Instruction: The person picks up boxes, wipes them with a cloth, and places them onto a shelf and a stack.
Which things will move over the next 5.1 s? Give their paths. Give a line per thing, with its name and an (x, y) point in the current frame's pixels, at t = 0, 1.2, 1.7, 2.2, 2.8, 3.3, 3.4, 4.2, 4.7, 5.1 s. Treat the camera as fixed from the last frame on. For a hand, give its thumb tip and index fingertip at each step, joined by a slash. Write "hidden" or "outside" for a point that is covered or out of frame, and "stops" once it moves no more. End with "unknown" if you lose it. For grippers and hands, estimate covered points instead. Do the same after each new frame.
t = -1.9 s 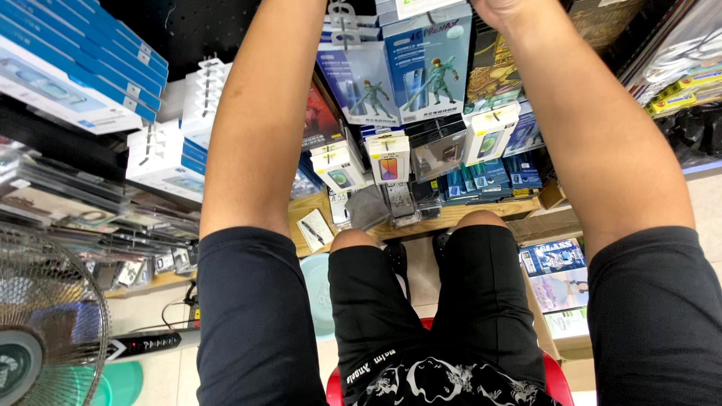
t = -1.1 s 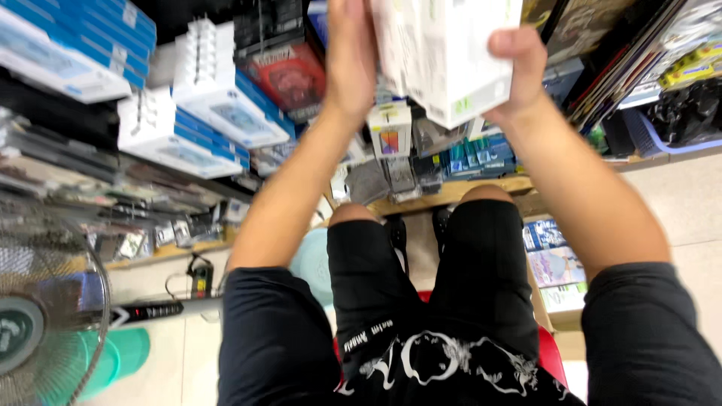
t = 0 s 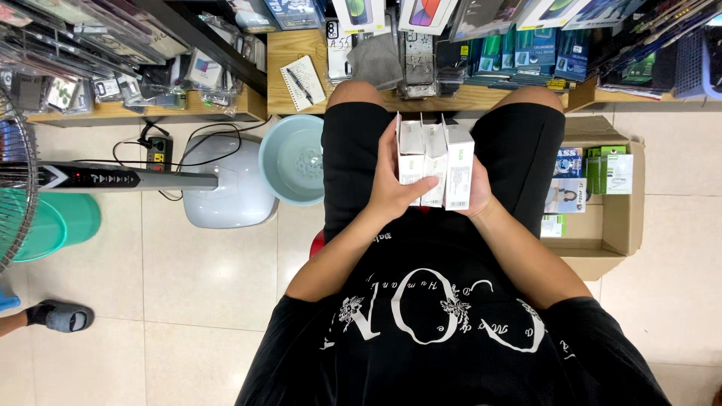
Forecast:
white charger box: (459, 167) (414, 36) (458, 30) (445, 49) (436, 63) (433, 157) (428, 152) (411, 148) (419, 141) (402, 167)
pair of white charger boxes: (422, 158) (376, 31) (315, 71) (339, 64) (336, 53) stops
left hand: (437, 180)/(399, 116) (382, 30)/(369, 17) (306, 61)/(307, 73) (329, 46)/(323, 58) (428, 111)/(409, 55) (415, 155)/(410, 116) (409, 149)/(404, 111) (375, 142)/(419, 127) (378, 129)/(423, 135) (375, 187)/(374, 121)
right hand: (460, 145)/(429, 147) (409, 23)/(413, 21) (472, 14)/(465, 21) (448, 48)/(453, 31) (423, 88)/(452, 67) (470, 137)/(445, 136) (466, 142)/(440, 139) (428, 183)/(437, 155) (457, 138)/(443, 132) (437, 194)/(435, 156)

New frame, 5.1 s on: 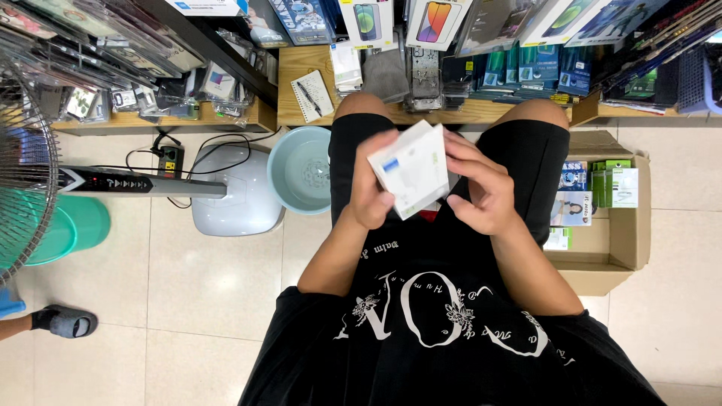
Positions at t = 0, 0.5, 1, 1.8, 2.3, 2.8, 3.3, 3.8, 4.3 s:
white charger box: (412, 169) (439, 159) (450, 148) (433, 154) (424, 147) (417, 141) (418, 153) (422, 162) (380, 141)
gray cloth: (385, 74) (385, 74) (385, 74) (385, 74) (384, 78) (416, 84) (469, 117) (459, 146) (468, 136)
left hand: (386, 188)/(385, 125) (450, 183)/(418, 152) (449, 173)/(421, 127) (433, 151)/(434, 140) (425, 143)/(423, 136) (420, 138)/(417, 130) (419, 143)/(419, 130) (419, 159)/(422, 144) (373, 139)/(374, 121)
right hand: (446, 197)/(445, 158) (461, 204)/(466, 156) (449, 163)/(453, 137) (429, 82)/(424, 86) (399, 112)/(394, 98) (427, 84)/(427, 77) (478, 118)/(485, 98) (453, 146)/(448, 149) (541, 108)/(523, 109)

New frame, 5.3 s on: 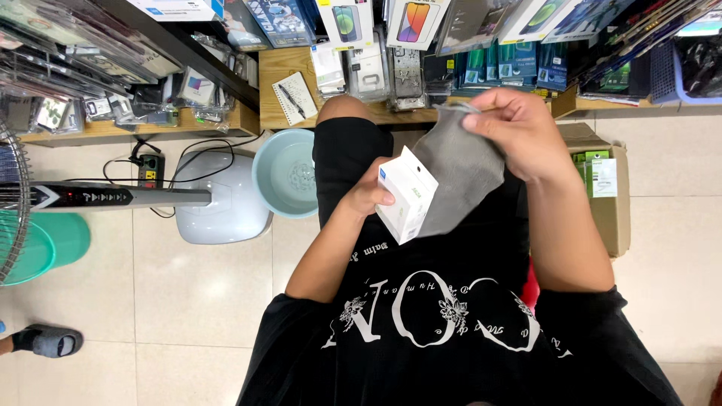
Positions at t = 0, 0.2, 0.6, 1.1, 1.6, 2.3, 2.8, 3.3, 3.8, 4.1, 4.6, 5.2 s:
white charger box: (407, 195) (385, 178) (369, 161) (380, 158) (389, 139) (415, 160) (407, 148) (413, 149) (427, 177) (431, 167) (431, 188) (436, 176)
gray cloth: (457, 169) (440, 153) (431, 151) (443, 170) (482, 155) (427, 167) (413, 194) (421, 177) (451, 170) (445, 186) (464, 174) (450, 195)
left hand: (393, 208)/(410, 188) (380, 181)/(389, 155) (361, 158)/(369, 133) (384, 171)/(376, 156) (384, 129)/(392, 122) (385, 150)/(429, 149) (372, 154)/(423, 142) (378, 154)/(422, 155) (408, 187)/(416, 127) (411, 198)/(422, 143) (410, 218)/(428, 161) (407, 212)/(433, 162)
right hand: (460, 124)/(463, 117) (507, 107)/(450, 100) (452, 164)/(449, 155) (454, 172)/(460, 171) (468, 154)/(518, 125) (410, 228)/(411, 166) (400, 233)/(386, 206) (407, 217)/(403, 183) (452, 197)/(444, 158) (439, 223)/(421, 196) (464, 210)/(438, 180) (453, 238)/(425, 205)

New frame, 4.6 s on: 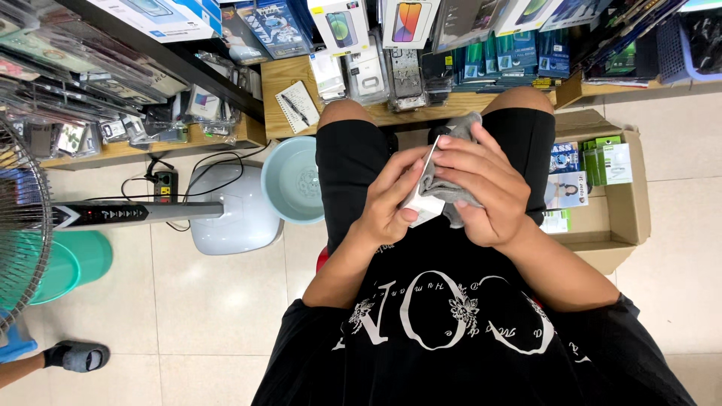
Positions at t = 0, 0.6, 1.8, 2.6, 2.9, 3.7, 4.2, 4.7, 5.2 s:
white charger box: (426, 186) (430, 174) (423, 193) (398, 155) (391, 155) (387, 161) (408, 170) (411, 165) (413, 171)
gray cloth: (453, 169) (442, 190) (476, 171) (417, 173) (412, 169) (421, 171) (437, 148) (452, 145) (469, 153)
left hand: (409, 217)/(421, 160) (404, 211)/(426, 160) (387, 199)/(405, 153) (366, 150)/(374, 116) (364, 165)/(379, 124) (354, 153)/(379, 149) (378, 160)/(398, 162) (383, 156)/(403, 157) (384, 164)/(402, 152)
right hand: (459, 205)/(433, 177) (451, 234)/(422, 203) (488, 167)/(470, 152) (412, 212)/(394, 185) (408, 200)/(397, 171) (427, 201)/(424, 166) (443, 167)/(436, 127) (453, 178)/(449, 149) (469, 176)/(464, 153)

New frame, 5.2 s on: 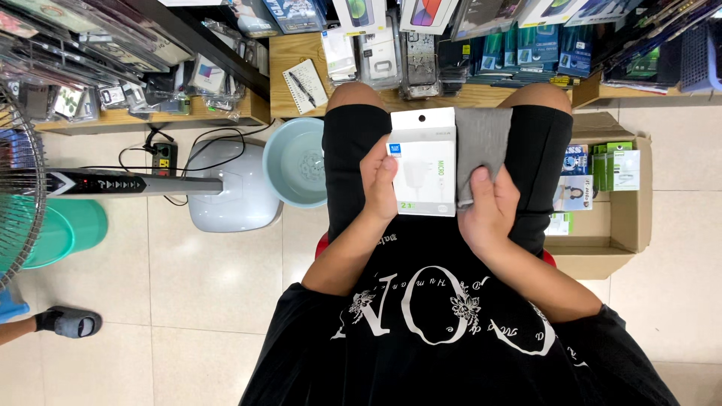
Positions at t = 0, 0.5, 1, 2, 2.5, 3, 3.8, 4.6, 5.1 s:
white charger box: (423, 164) (394, 147) (389, 143) (402, 139) (384, 135) (360, 136) (403, 157) (422, 173) (407, 142)
gray cloth: (482, 149) (441, 160) (444, 176) (403, 173) (388, 180) (441, 184) (460, 167) (481, 135) (452, 178)
left hand: (394, 154)/(413, 142) (366, 144)/(386, 134) (358, 135)/(397, 103) (387, 141)/(388, 108) (363, 121)/(367, 102) (323, 123)/(367, 106) (404, 188)/(388, 114) (428, 208)/(398, 129) (419, 174)/(378, 112)
right hand: (479, 173)/(477, 148) (442, 184)/(436, 158) (457, 177)/(451, 162) (414, 196)/(399, 173) (399, 205)/(383, 184) (465, 181)/(457, 165) (467, 183)/(472, 146) (486, 154)/(479, 126) (472, 158)/(465, 137)

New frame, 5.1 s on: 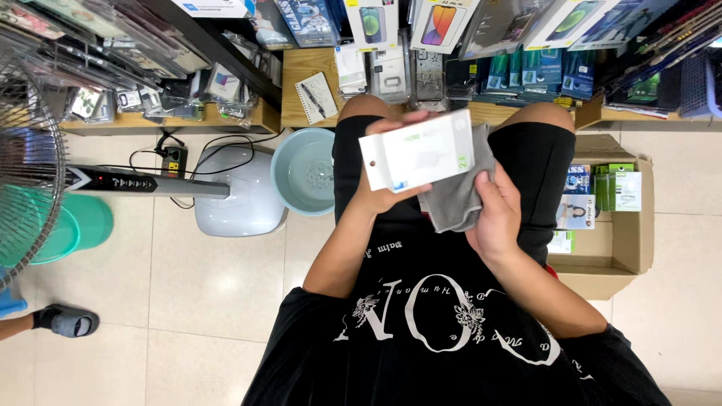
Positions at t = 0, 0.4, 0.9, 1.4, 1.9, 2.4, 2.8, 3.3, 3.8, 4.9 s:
white charger box: (419, 152) (411, 154) (435, 126) (417, 181) (421, 146) (415, 139) (443, 162) (439, 153) (434, 143) (436, 139)
gray cloth: (460, 189) (478, 169) (488, 140) (433, 135) (418, 180) (483, 209) (528, 147) (445, 150) (439, 183) (461, 166)
left hand: (429, 183)/(393, 123) (428, 192)/(400, 126) (410, 154)/(398, 107) (398, 160)/(417, 137) (405, 133)/(443, 154) (377, 120)/(421, 94) (413, 150)/(442, 116) (423, 152)/(445, 138) (406, 132)/(435, 129) (432, 156)/(426, 129)
right hand: (480, 171)/(473, 151) (499, 146)/(496, 120) (466, 151)/(493, 131) (407, 184)/(399, 142) (396, 216)/(380, 193) (492, 216)/(488, 189) (557, 148)/(550, 145) (410, 190)/(435, 127) (425, 210)/(411, 189) (447, 179)/(444, 151)

